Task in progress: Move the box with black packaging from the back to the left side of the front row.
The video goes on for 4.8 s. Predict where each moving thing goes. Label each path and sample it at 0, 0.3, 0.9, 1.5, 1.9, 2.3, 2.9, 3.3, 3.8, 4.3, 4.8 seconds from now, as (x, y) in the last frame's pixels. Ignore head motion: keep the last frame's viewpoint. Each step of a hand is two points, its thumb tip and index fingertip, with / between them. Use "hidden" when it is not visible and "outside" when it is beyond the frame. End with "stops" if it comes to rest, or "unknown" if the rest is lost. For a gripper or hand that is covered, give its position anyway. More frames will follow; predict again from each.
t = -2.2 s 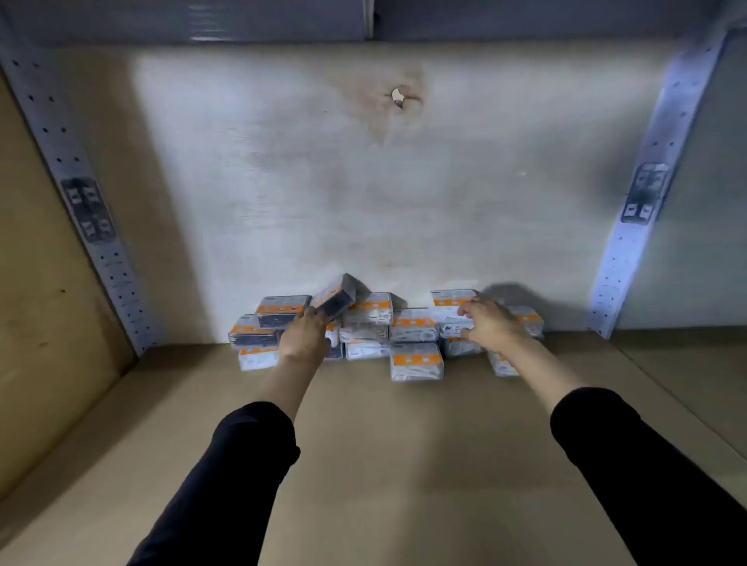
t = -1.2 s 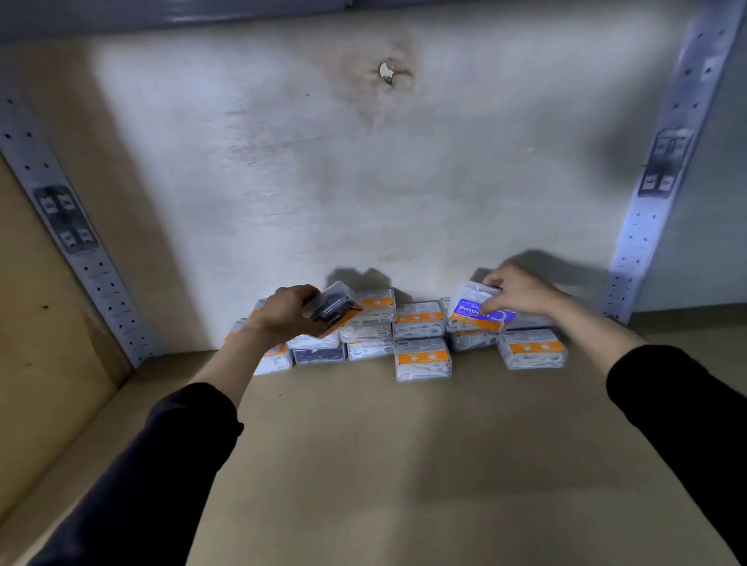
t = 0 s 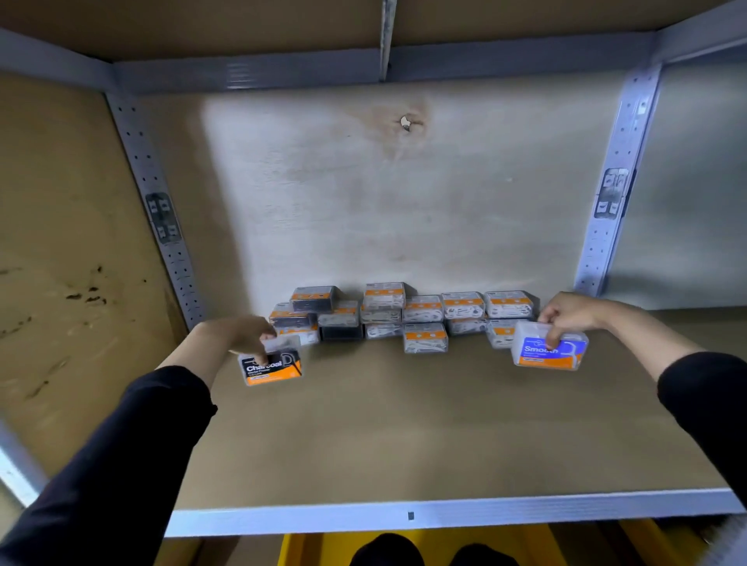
black Charcoal floss box: (271, 363) (259, 363) (259, 377) stops
purple Smooth floss box: (550, 348) (568, 357) (566, 366) (567, 365) (569, 360) stops
blue Round floss box: (384, 294) (384, 294) (384, 294) (384, 294) (384, 294) (384, 294) (391, 295) (388, 292) (352, 309) (328, 334) (332, 340)
blue Round floss box: (462, 305) (462, 305) (462, 305) (462, 305) (462, 305) (462, 305) (455, 304) (469, 292) (499, 312) (508, 328) (519, 329)
left hand: (266, 362)/(273, 333) (248, 364)/(260, 343) (246, 377)/(258, 359) (252, 379)/(261, 358) (323, 320)/(330, 305) (380, 300)/(383, 284) (388, 311)/(388, 289) (383, 302)/(384, 287) (359, 306)/(350, 301) (332, 325)/(331, 315) (337, 328)/(336, 317)
right hand: (549, 350)/(547, 340) (571, 360)/(560, 349) (574, 371)/(562, 362) (572, 364)/(565, 351) (521, 326)/(515, 312) (471, 312)/(465, 296) (470, 314)/(457, 295) (475, 303)/(475, 295) (499, 314)/(499, 311) (507, 324)/(503, 320) (518, 324)/(512, 320)

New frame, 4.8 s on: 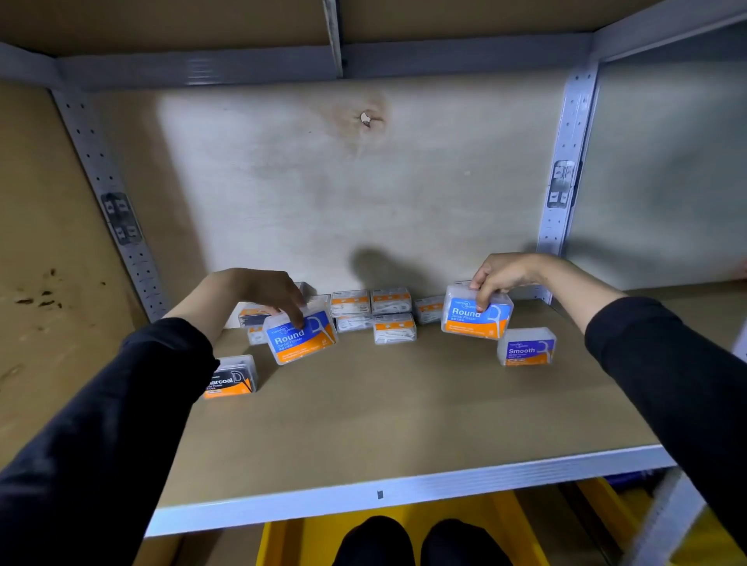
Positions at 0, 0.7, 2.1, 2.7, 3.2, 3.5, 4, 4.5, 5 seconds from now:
blue Round floss box: (300, 334) (341, 350) (337, 359) stops
blue Round floss box: (476, 313) (418, 347) (410, 354) stops
blue Round floss box: (350, 302) (350, 302) (350, 302) (358, 306) (358, 305) (357, 302) (352, 298) (341, 298) (327, 319)
purple Smooth floss box: (390, 300) (390, 300) (390, 300) (388, 306) (387, 304) (396, 297) (399, 299) (405, 294) (415, 314)
left hand: (303, 321)/(302, 311) (345, 348)/(346, 325) (353, 318)/(355, 290) (348, 319)/(352, 298) (349, 318)/(353, 297) (353, 311)/(353, 291) (351, 296)/(350, 288) (340, 292)/(338, 293) (328, 309)/(328, 307)
right hand: (475, 308)/(471, 305) (419, 348)/(411, 336) (386, 314)/(384, 291) (390, 317)/(387, 297) (385, 311)/(390, 300) (384, 294)/(393, 292) (396, 299)/(397, 293) (403, 296)/(400, 289) (414, 316)/(409, 309)

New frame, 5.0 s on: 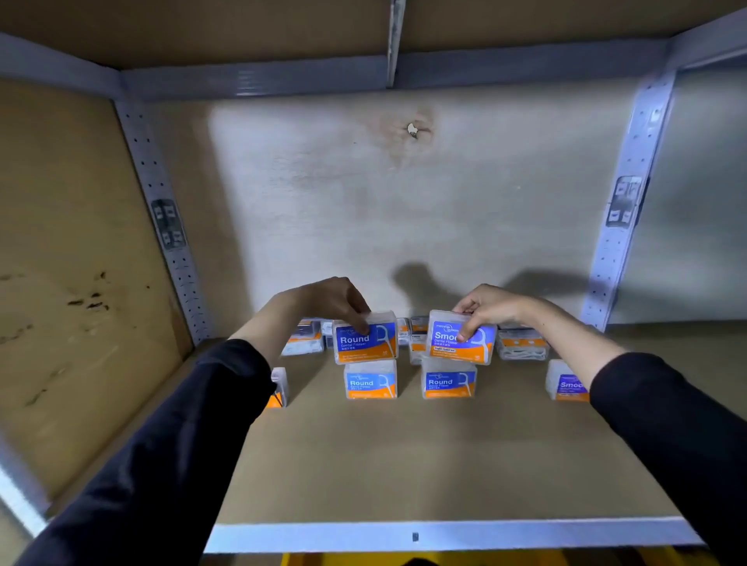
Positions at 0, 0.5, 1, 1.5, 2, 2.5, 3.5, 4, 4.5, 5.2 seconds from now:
blue Round floss box: (365, 338) (365, 349) (392, 355) (432, 354) (436, 361) (456, 385) (461, 399) stops
purple Smooth floss box: (460, 338) (489, 344) (536, 348) (623, 388) (617, 406) (621, 405) (615, 402) stops
blue Round floss box: (418, 347) (418, 347) (418, 347) (418, 347) (418, 347) (418, 347) (418, 347) (418, 347) (437, 349) (428, 345)
left hand: (367, 328)/(366, 324) (368, 338)/(367, 332) (396, 345)/(394, 336) (436, 346)/(432, 335) (441, 352)/(436, 337) (463, 380)/(458, 357) (443, 334)/(441, 322) (442, 341)/(441, 327) (437, 356)/(437, 336) (427, 329)/(425, 334)
right hand: (458, 340)/(452, 332) (485, 345)/(477, 334) (534, 349)/(526, 335) (626, 397)/(606, 375) (630, 408)/(602, 386) (625, 404)/(610, 389) (581, 352)/(566, 337) (525, 320)/(519, 308) (511, 324)/(508, 300) (516, 317)/(510, 317)

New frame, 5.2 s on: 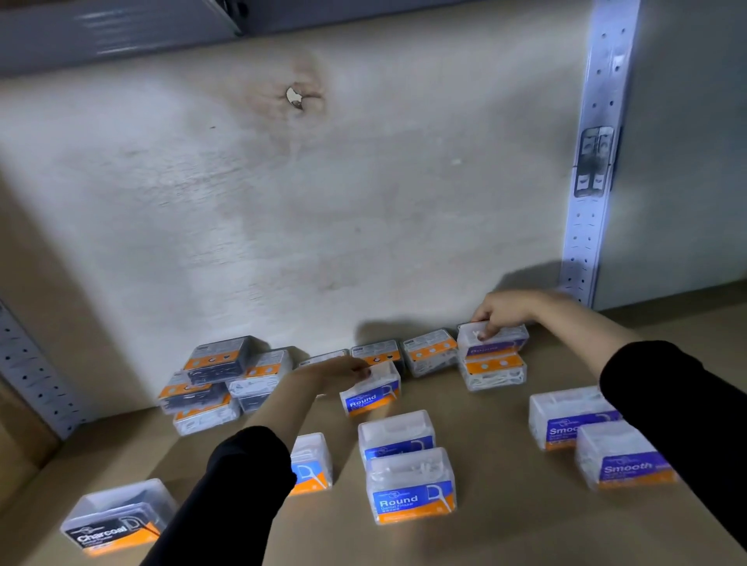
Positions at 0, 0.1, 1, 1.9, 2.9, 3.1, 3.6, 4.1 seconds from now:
blue Round floss box: (371, 390) (371, 389) (364, 367) (256, 496) (273, 549) (268, 543) stops
blue Round floss box: (491, 338) (489, 336) (481, 335) (433, 452) (383, 529) (382, 537) stops
left hand: (367, 370)/(369, 372) (367, 365)/(371, 363) (362, 366)/(363, 345) (265, 486)/(276, 437) (271, 550)/(288, 476) (269, 522)/(286, 464) (302, 395)/(307, 365) (331, 390)/(329, 351)
right hand: (478, 334)/(472, 333) (475, 327)/(472, 326) (481, 338)/(471, 311) (430, 474)/(412, 423) (368, 555)/(359, 487) (361, 531)/(359, 471) (389, 387)/(384, 365) (379, 374)/(374, 346)

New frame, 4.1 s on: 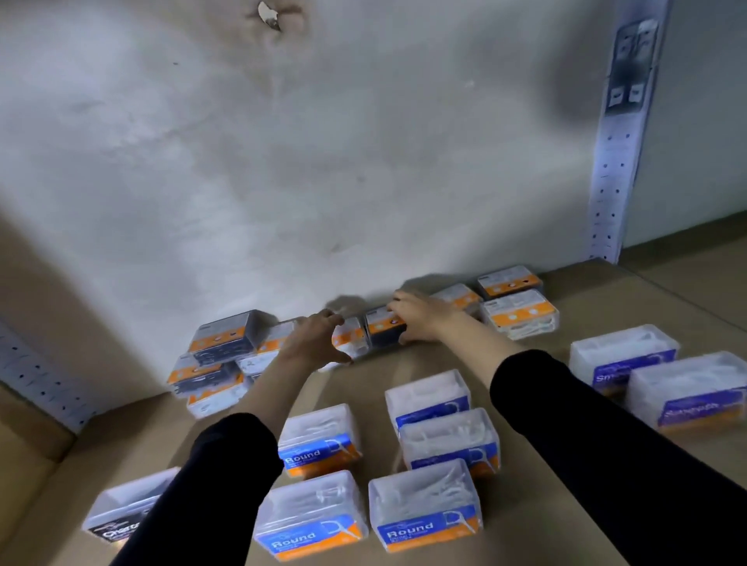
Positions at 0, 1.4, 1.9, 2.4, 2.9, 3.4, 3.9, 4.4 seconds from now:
purple Smooth floss box: (349, 338) (338, 343) (295, 344) (207, 460) (181, 538) (262, 541) (624, 484) (732, 466)
black Charcoal floss box: (385, 326) (401, 316) (412, 309) (417, 371) (435, 407) (512, 399) outside outside
left hand: (349, 357)/(341, 318) (337, 342)/(335, 318) (303, 341)/(297, 309) (216, 442)/(226, 380) (191, 508)/(209, 427) (271, 499)/(283, 423) (622, 471)/(582, 404) (735, 462)/(692, 400)
right hand: (398, 336)/(389, 308) (403, 321)/(399, 308) (415, 314)/(403, 288) (420, 383)/(404, 342) (440, 422)/(420, 362) (527, 412)/(496, 360) outside outside

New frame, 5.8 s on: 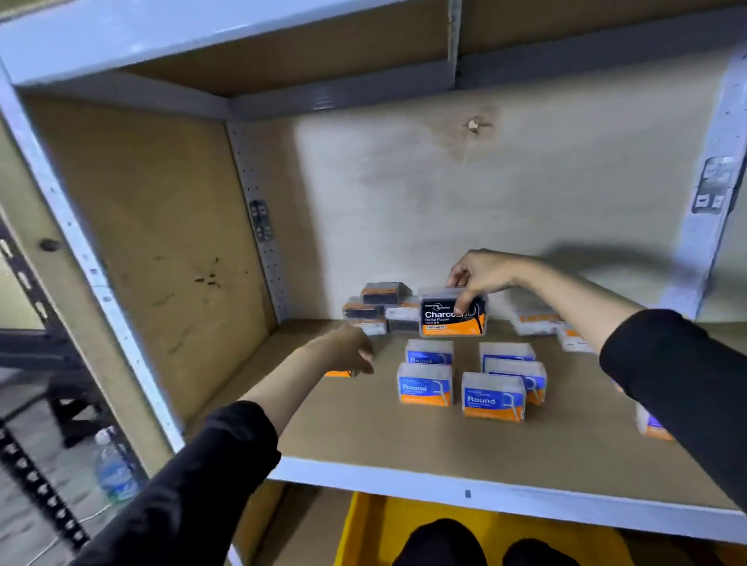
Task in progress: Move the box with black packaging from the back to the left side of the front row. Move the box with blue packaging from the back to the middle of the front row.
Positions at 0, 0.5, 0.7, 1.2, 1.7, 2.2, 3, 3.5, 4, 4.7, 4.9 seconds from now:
black Charcoal floss box: (453, 313) (354, 350) (350, 359) (336, 377) stops
purple Smooth floss box: (535, 322) (535, 322) (535, 322) (535, 322) (535, 322) (535, 322) (535, 322) (524, 322) (525, 325) (515, 306) (511, 300)
left hand: (371, 367)/(371, 359) (275, 400)/(272, 395) (286, 396)/(272, 383) (289, 396)/(274, 381) (290, 398)/(274, 382) (289, 376)/(281, 369) (378, 303)/(378, 282) (380, 309)/(382, 290) (388, 298)/(386, 284) (393, 284)/(390, 277) (399, 285)/(397, 279)
right hand: (454, 310)/(448, 294) (353, 350)/(352, 332) (349, 362)/(349, 345) (337, 375)/(339, 355) (347, 368)/(338, 354) (362, 338)/(358, 326) (530, 312)/(523, 301) (531, 332)/(524, 309) (509, 320)/(519, 319) (513, 305)/(514, 303) (505, 302)/(513, 299)

